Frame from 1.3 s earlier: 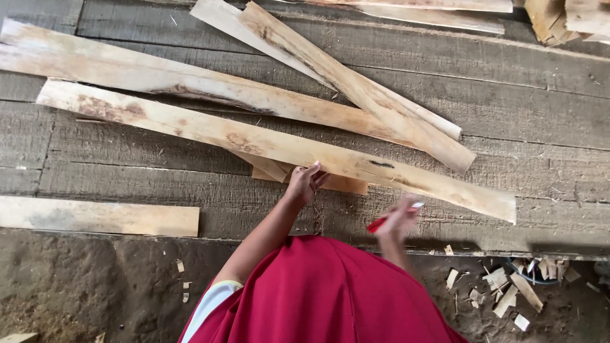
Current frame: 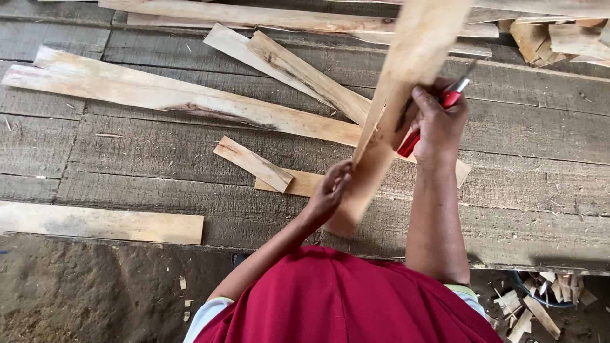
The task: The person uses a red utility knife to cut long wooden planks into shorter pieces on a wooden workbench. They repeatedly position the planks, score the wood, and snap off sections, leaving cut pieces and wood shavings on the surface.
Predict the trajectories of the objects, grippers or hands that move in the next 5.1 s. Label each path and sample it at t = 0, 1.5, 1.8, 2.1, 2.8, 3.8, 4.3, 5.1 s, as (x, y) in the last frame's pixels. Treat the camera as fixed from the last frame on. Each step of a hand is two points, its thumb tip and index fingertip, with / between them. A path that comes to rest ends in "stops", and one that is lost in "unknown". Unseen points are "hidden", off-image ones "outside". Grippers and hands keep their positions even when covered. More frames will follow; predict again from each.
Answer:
red utility knife: (440, 110) (376, 239) (361, 238) (365, 249) (420, 237) (453, 250) (452, 250) (495, 240)
long pale wood strip with dark knot and split: (410, 67) (447, 217) (440, 238) (452, 245) (500, 250) (532, 256) (532, 253) (544, 254)
left hand: (350, 178)/(356, 164) (326, 203)/(326, 202) (329, 218)/(331, 217) (336, 230)/(342, 225) (378, 235)/(386, 228) (405, 240)/(411, 234) (399, 247)/(404, 232) (446, 256)/(455, 246)
right hand: (417, 88)/(432, 87) (363, 227)/(365, 230) (347, 233)/(349, 234) (351, 241)/(353, 242) (410, 237)/(418, 230) (444, 243)/(446, 234) (444, 247)/(448, 232) (491, 246)/(490, 241)

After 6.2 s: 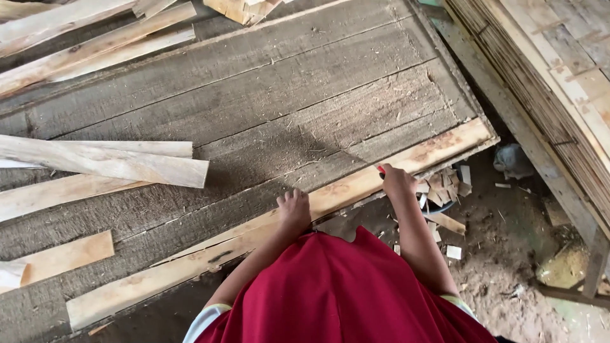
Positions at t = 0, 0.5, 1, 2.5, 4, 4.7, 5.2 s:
red utility knife: (382, 171) (387, 170) (372, 169) (251, 212) (89, 265) (31, 309) (31, 302)
long pale wood strip with dark knot and split: (300, 210) (310, 208) (308, 207) (289, 222) (181, 269) (153, 282) (153, 282)
short orange-tan wood strip: (52, 262) (52, 262) (52, 262) (52, 262) (55, 265) outside (16, 329)
left hand: (306, 212)/(304, 199) (310, 210)/(308, 197) (312, 213)/(308, 198) (219, 247)/(217, 238) (96, 301)/(94, 298) outside outside
right hand: (387, 177)/(382, 170) (392, 176)/(385, 171) (374, 178)/(369, 173) (251, 219)/(249, 211) (92, 273)/(85, 246) (18, 342)/(28, 306) (18, 324)/(26, 302)

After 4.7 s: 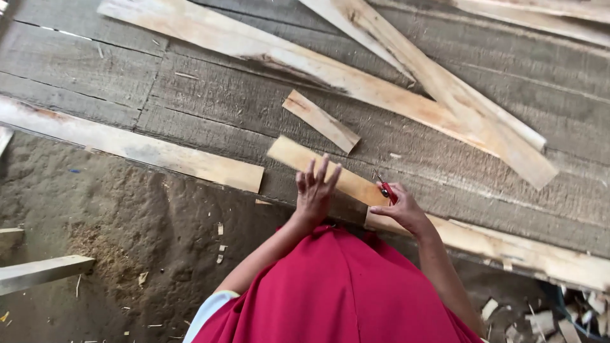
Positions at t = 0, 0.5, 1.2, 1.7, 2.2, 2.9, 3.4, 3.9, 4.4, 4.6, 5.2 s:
red utility knife: (389, 193) (394, 188) (388, 195) (395, 184) (373, 172) (377, 177) (389, 190) (375, 180) (382, 178) (364, 183) (355, 204)
short orange-tan wood strip: (329, 173) (328, 189) (328, 162) (313, 189) (312, 190) (314, 190) (312, 191) (310, 193) (326, 147) (317, 138) (324, 193)
left hand: (325, 188)/(340, 168) (332, 209)/(335, 176) (323, 166)/(295, 151) (320, 180)/(331, 168) (335, 196)/(330, 170) (336, 196)/(330, 170) (334, 196)/(328, 172) (331, 196)/(326, 176) (319, 136)/(319, 141) (315, 140)/(307, 133) (252, 180)/(260, 164)
right hand: (370, 211)/(376, 186) (375, 197)/(378, 182) (364, 200)/(370, 187) (386, 186)/(393, 183) (374, 180)/(374, 158) (382, 193)/(377, 175) (395, 202)/(387, 185) (378, 191)/(373, 173) (363, 188)/(376, 175) (347, 193)/(367, 161) (351, 223)/(358, 190)

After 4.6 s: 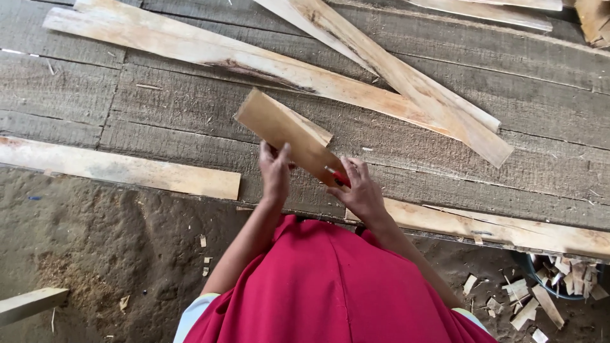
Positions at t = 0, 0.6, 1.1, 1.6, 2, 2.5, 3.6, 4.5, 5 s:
red utility knife: (341, 178) (335, 200) (318, 201) (350, 191) (358, 197) (356, 198) (361, 204) (348, 209) (347, 211)
short orange-tan wood strip: (291, 139) (304, 193) (292, 196) (298, 198) (300, 198) (300, 196) (296, 195) (292, 194) (291, 193)
left hand: (289, 141)/(281, 135) (231, 187)/(237, 171) (238, 188)/(238, 176) (237, 192)/(238, 177) (239, 192)/(243, 175) (244, 192)/(249, 172) (329, 206)/(334, 191) stops
right hand: (326, 189)/(342, 157) (333, 218)/(337, 186) (319, 221)/(319, 188) (346, 202)/(348, 188) (352, 213)/(354, 194) (350, 214)/(354, 193) (356, 214)/(364, 196) (343, 217)/(352, 194) (345, 218)/(351, 197)

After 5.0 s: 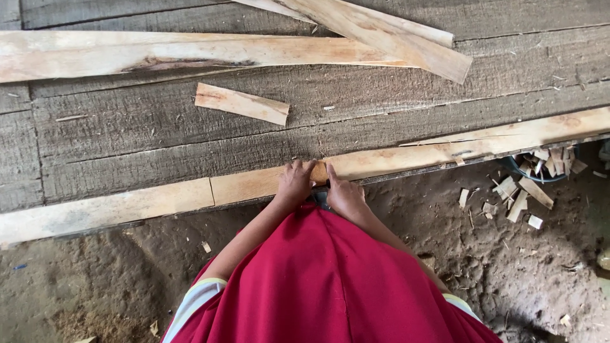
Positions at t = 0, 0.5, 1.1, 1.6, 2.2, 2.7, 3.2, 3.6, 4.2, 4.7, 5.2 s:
red utility knife: (329, 181) (330, 191) (331, 195) (350, 160) (332, 138) (330, 137) (337, 152) (339, 159) (332, 137) stops
short orange-tan wood strip: (269, 182) (269, 182) (269, 182) (272, 155) stops
left hand: (313, 184)/(314, 163) (313, 184)/(313, 162) (311, 178)/(311, 162) (309, 131)/(310, 125) (318, 152)/(311, 122) (321, 150)/(311, 124) stops
right hand: (330, 189)/(329, 166) (331, 201)/(330, 178) (332, 205)/(328, 183) (344, 169)/(348, 140) (334, 148)/(327, 122) (332, 145)/(325, 122) (341, 162)/(332, 142) (344, 168)/(335, 146) (335, 145)/(326, 123) stops

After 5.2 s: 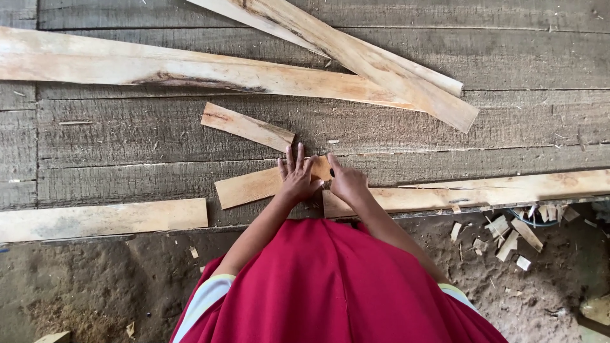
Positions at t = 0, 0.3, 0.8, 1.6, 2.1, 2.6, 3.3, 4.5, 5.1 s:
red utility knife: (332, 171) (331, 172) (336, 187) (335, 179) (333, 174) (336, 181) (343, 183) (335, 177) (340, 198)
right hand: (336, 180)/(329, 158) (337, 181)/(330, 160) (338, 197)/(334, 175) (338, 189)/(334, 162) (336, 183)/(329, 159) (339, 194)/(333, 173) (345, 194)/(341, 170) (338, 186)/(332, 164) (347, 210)/(338, 186)

